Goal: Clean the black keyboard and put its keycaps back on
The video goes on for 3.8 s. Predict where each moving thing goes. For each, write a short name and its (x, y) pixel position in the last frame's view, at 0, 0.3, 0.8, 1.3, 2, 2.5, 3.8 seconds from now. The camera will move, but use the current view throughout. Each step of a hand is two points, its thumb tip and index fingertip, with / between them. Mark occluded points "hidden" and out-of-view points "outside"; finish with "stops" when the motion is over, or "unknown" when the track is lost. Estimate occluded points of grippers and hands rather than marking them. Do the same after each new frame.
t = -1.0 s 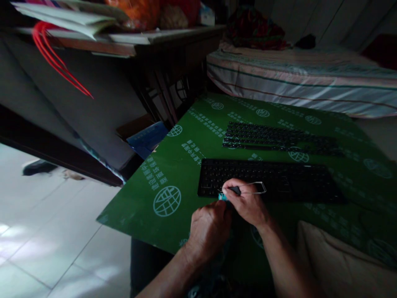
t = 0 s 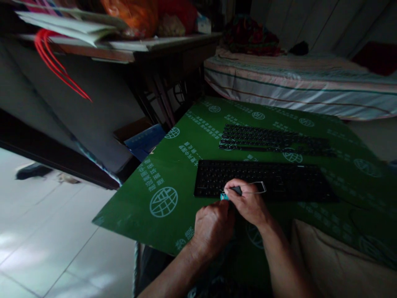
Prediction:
wire keycap puller: (243, 190) (243, 190) (240, 189) (235, 187) (237, 184) (238, 185) (240, 185)
left hand: (228, 211)/(227, 215) (228, 211)/(227, 215) (226, 207)/(225, 212) (221, 206)/(222, 212) (224, 208)/(224, 213) (222, 208)/(222, 215) (222, 205)/(222, 212)
right hand: (227, 190)/(224, 194) (227, 190)/(225, 193) (226, 188)/(222, 190) (220, 186)/(216, 190) (223, 185)/(220, 189) (223, 186)/(221, 190) (225, 183)/(223, 187)

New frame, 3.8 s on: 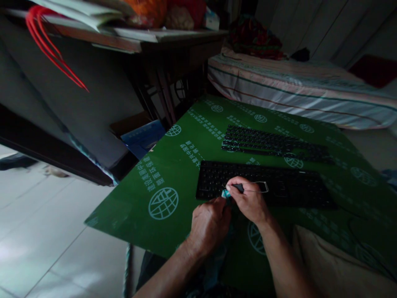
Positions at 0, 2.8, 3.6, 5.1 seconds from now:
teal checked cloth: (226, 195) (221, 216) (217, 214) (240, 203)
wire keycap puller: (244, 189) (244, 173) (240, 175) (268, 198)
left hand: (225, 208)/(224, 216) (227, 193)/(221, 192) (217, 193)/(215, 188) (230, 211)/(243, 203)
right hand: (229, 186)/(226, 189) (230, 174)/(228, 175) (228, 177)/(226, 179) (254, 197)/(250, 196)

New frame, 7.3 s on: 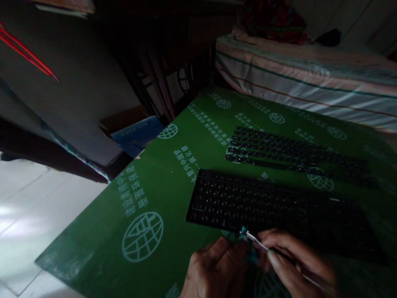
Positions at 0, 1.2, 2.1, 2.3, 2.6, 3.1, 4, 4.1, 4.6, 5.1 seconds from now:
teal checked cloth: (248, 247) (235, 217) (236, 216) (232, 215) (237, 216) (234, 221) (228, 216) (227, 215) (226, 215) (235, 217)
wire keycap puller: (284, 258) (267, 226) (263, 216) (253, 213) (271, 213) (275, 216) (253, 207) (251, 206) (249, 204) (260, 209)
left hand: (240, 260)/(249, 249) (231, 238)/(239, 234) (235, 239)/(241, 228) (231, 237)/(236, 230) (232, 236)/(239, 230) (223, 235)/(231, 229) (220, 234)/(229, 223) (220, 234)/(230, 224) (224, 233)/(232, 226) (234, 240)/(240, 233)
right hand: (270, 251)/(263, 251) (248, 215)/(240, 215) (244, 210)/(239, 211) (236, 208)/(231, 212) (250, 204)/(243, 207) (252, 209)/(248, 209) (233, 203)/(230, 205) (231, 203)/(229, 205) (230, 202)/(228, 204) (239, 207)/(237, 211)

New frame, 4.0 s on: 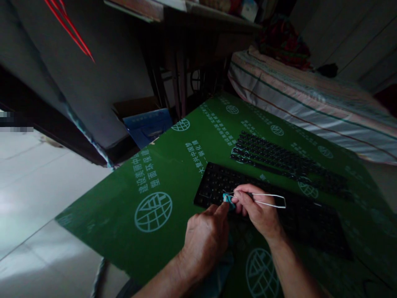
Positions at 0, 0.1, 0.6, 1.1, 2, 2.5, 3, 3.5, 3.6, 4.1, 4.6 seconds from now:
teal checked cloth: (229, 204) (228, 203) (228, 203) (234, 206) (231, 204) (246, 214) (243, 214) (242, 215) (242, 217) (245, 225) (243, 245)
wire keycap puller: (253, 197) (251, 196) (250, 194) (259, 199) (254, 201) (281, 216) (277, 217) (277, 222) (281, 223) (289, 236) (293, 251)
left hand: (221, 217)/(229, 211) (222, 217)/(229, 211) (225, 216)/(232, 212) (232, 224)/(237, 219) (229, 221)/(235, 219) (240, 230)/(247, 220) (232, 225)/(240, 219) (232, 228)/(245, 221) (230, 229)/(243, 221) (244, 228)/(236, 231) (244, 226)/(247, 233)
right hand: (236, 192)/(233, 194) (234, 192)/(231, 194) (234, 190)/(231, 193) (242, 195)/(238, 199) (237, 195)/(233, 198) (264, 204)/(258, 203) (257, 207)/(253, 208) (260, 210)/(254, 208) (263, 212)/(257, 210) (276, 228)/(268, 220) (291, 245)/(276, 233)

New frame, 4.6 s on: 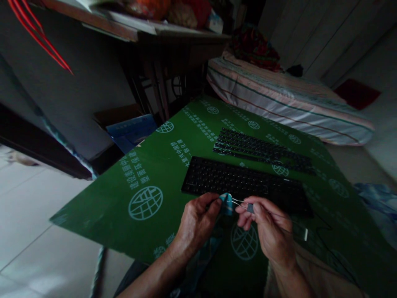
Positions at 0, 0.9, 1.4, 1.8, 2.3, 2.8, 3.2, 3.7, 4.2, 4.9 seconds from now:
teal checked cloth: (222, 215) (218, 228) (211, 235) (210, 236) (210, 235) (210, 234) (213, 232) stops
wire keycap puller: (257, 210) (270, 206) (261, 203) (263, 203) (268, 215) (253, 220) (265, 229) (269, 242) (254, 213) (275, 219)
left hand: (222, 200)/(225, 207) (228, 202)/(230, 205) (229, 202)/(218, 219) (232, 217)/(226, 208) (226, 196)/(214, 212) (229, 199)/(218, 211) (217, 202)/(220, 203) (226, 209)/(231, 207) (224, 214)/(229, 207) (225, 207)/(221, 207)
right hand: (256, 206)/(246, 201) (276, 198)/(260, 192) (259, 188)/(246, 193) (262, 189)/(247, 193) (259, 206)/(252, 202) (241, 210)/(239, 213) (250, 214)/(248, 219) (251, 231)/(251, 226) (236, 209)/(241, 209) (259, 207)/(255, 203)

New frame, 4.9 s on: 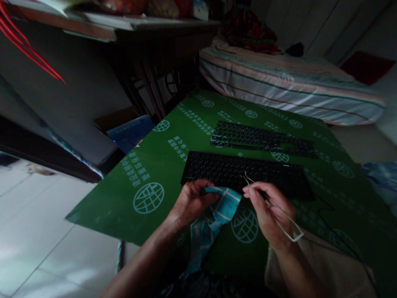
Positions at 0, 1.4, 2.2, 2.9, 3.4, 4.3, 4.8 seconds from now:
teal checked cloth: (212, 220) (214, 223) (214, 221) (218, 214) (220, 207) (228, 192) (227, 186)
wire keycap puller: (268, 203) (244, 209) (246, 214) (246, 216) (246, 216) (246, 192) (242, 197)
left hand: (221, 196)/(217, 197) (226, 199)/(220, 197) (225, 200)/(218, 198) (222, 198)/(221, 197) (228, 209)/(224, 193) (222, 193)/(225, 191) (222, 193)/(227, 190)
right hand: (252, 193)/(249, 190) (235, 205)/(229, 196) (234, 212)/(224, 194) (233, 203)/(223, 196) (233, 203)/(224, 197) (236, 187)/(232, 186) (232, 189)/(226, 187)

